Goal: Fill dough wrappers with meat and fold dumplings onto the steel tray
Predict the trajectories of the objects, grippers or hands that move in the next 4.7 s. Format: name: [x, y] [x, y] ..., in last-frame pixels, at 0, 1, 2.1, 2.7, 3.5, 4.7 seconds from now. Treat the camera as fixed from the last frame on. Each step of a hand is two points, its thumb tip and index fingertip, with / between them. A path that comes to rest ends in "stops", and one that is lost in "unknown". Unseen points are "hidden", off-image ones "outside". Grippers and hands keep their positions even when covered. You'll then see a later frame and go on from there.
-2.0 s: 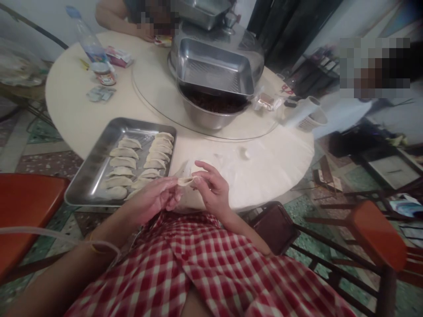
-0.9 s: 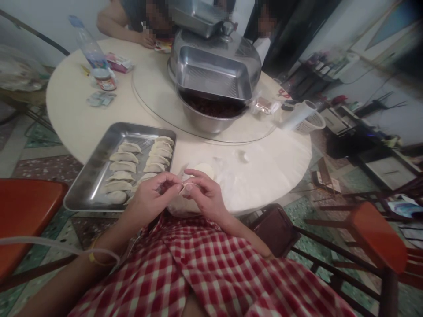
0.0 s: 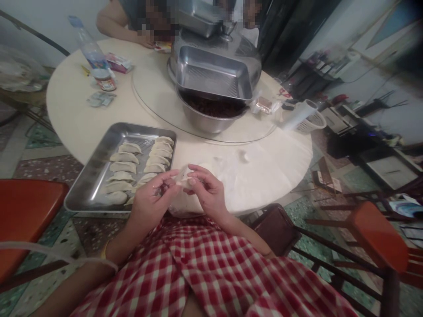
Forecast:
hand-folded crescent dumpling: [184, 182] [187, 182] [190, 182] [191, 184] [194, 182] [199, 184]
left hand: [178, 184]/[178, 176] [181, 174]/[187, 172] [194, 181]/[188, 178] [197, 183]/[193, 183] [199, 180]/[198, 176] [205, 185]/[197, 182]
right hand: [190, 182]/[185, 178] [199, 179]/[190, 161] [206, 182]/[200, 178] [205, 181]/[201, 182] [207, 182]/[202, 183] [213, 179]/[211, 182]

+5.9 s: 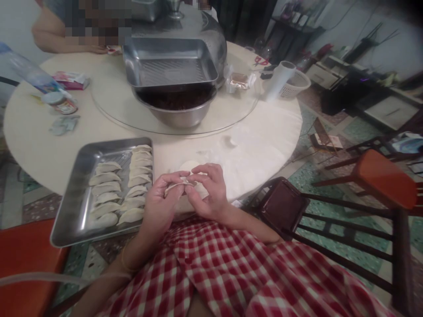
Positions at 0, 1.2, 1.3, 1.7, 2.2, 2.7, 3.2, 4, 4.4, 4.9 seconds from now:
hand-folded crescent dumpling: [177, 187] [176, 187] [177, 188] [179, 186] [177, 188] [182, 188] [178, 192] [162, 190] [168, 190] [174, 189]
left hand: [185, 185]/[179, 185] [179, 181]/[175, 183] [179, 182]/[175, 183] [181, 182]/[178, 184] [178, 181]/[174, 183] [184, 192]/[180, 178] [184, 195]/[183, 178] [168, 189]/[159, 174] [173, 192]/[164, 174] [178, 190]/[170, 174]
right hand: [189, 185]/[188, 181] [190, 188]/[189, 177] [192, 187]/[192, 177] [195, 181]/[193, 182] [191, 188]/[191, 176] [192, 187]/[187, 177] [187, 189]/[185, 187] [207, 193]/[211, 177] [214, 187]/[215, 190] [237, 183]/[232, 177]

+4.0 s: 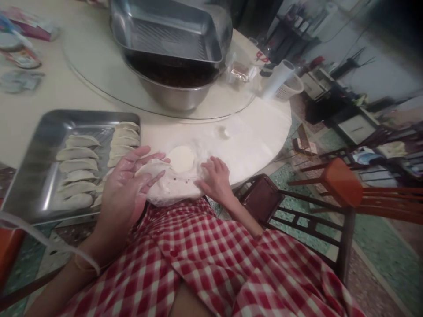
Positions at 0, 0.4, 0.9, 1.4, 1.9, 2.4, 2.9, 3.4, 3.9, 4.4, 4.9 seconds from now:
hand-folded crescent dumpling: [151, 170] [157, 172] [165, 171] [167, 173] [178, 179] [170, 188] [171, 189] [175, 191] [171, 194] [167, 193] [166, 188]
left hand: [159, 170]/[149, 152] [163, 173]/[155, 154] [169, 172]/[161, 155] [171, 172]/[163, 157] [179, 178]/[176, 161] [156, 162]/[176, 161] [147, 159]/[177, 159] [153, 159]/[181, 162] [158, 157]/[185, 161] [149, 155]/[182, 163] [139, 159]/[173, 164]
right hand: [196, 181]/[201, 166] [204, 175]/[204, 179] [228, 172]/[224, 166] [221, 187]/[221, 176] [206, 184]/[201, 172] [169, 184]/[163, 176] [163, 192]/[159, 174] [168, 197]/[164, 179] [166, 200]/[167, 194] [161, 202]/[163, 196] [160, 202]/[152, 175]

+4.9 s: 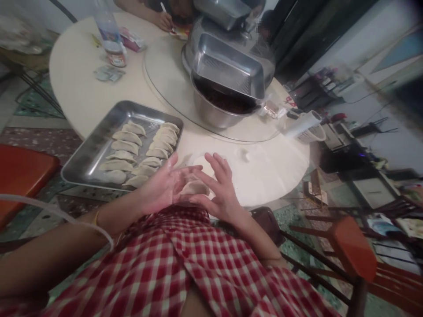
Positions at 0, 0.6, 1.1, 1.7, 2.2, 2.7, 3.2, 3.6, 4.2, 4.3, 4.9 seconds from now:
hand-folded crescent dumpling: [194, 188] [193, 190] [192, 189] [194, 187] [191, 184] [193, 183] [202, 180] [195, 188] [195, 196] [193, 198] [147, 139]
left hand: [180, 156]/[203, 169] [181, 157]/[204, 170] [179, 157]/[204, 170] [177, 157]/[202, 167] [177, 160]/[200, 165] [174, 157]/[196, 161] [193, 174]/[201, 167] [186, 174]/[194, 174] [184, 167]/[207, 180] [185, 167]/[207, 182] [149, 137]/[154, 131]
right hand: [188, 199]/[189, 173] [186, 190]/[184, 179] [195, 185]/[188, 182] [188, 193]/[191, 171] [197, 181]/[192, 172] [198, 183]/[195, 169] [200, 185]/[204, 164] [200, 183]/[192, 177] [187, 195]/[186, 182] [184, 199]/[182, 186] [225, 164]/[222, 158]

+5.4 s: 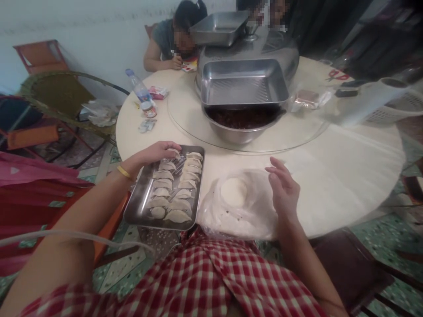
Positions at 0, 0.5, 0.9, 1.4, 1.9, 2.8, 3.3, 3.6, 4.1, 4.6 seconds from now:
left hand: [179, 157]/[182, 151] [178, 157]/[180, 154] [174, 158]/[177, 154] [166, 154]/[167, 155] [165, 153]/[164, 154] [163, 162]/[164, 161] [160, 161]/[157, 164] [160, 161]/[156, 165] [158, 161]/[157, 162] [160, 168]/[156, 172]

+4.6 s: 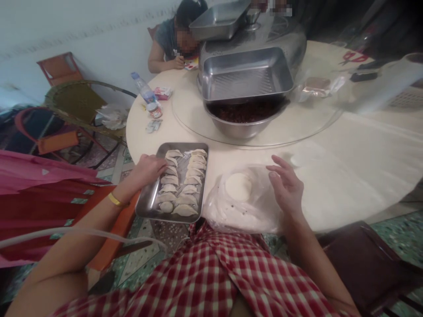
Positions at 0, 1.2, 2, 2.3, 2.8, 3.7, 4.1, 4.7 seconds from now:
left hand: [166, 165]/[163, 169] [165, 176]/[162, 179] [158, 173]/[154, 176] [158, 175]/[156, 175] [163, 190]/[160, 191] [160, 195]/[155, 197] [156, 195]/[151, 199] [157, 196]/[153, 200]

